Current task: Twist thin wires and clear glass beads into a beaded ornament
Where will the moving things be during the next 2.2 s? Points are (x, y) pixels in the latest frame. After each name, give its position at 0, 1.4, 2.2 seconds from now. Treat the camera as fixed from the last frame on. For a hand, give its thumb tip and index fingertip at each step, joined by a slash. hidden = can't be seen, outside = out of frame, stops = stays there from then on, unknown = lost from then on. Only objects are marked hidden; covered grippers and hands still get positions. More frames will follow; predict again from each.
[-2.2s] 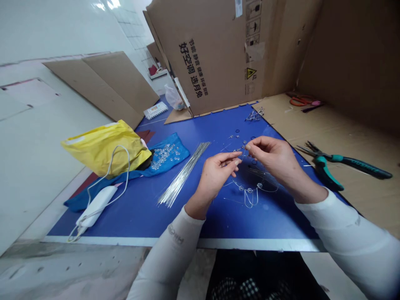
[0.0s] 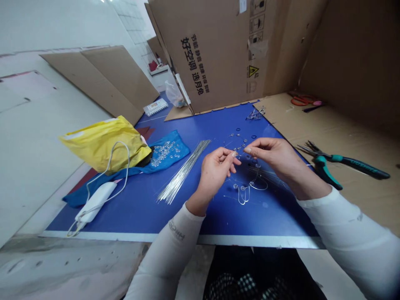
right hand: (243, 149)/(247, 153) (242, 151)/(243, 154) (252, 147)/(249, 153)

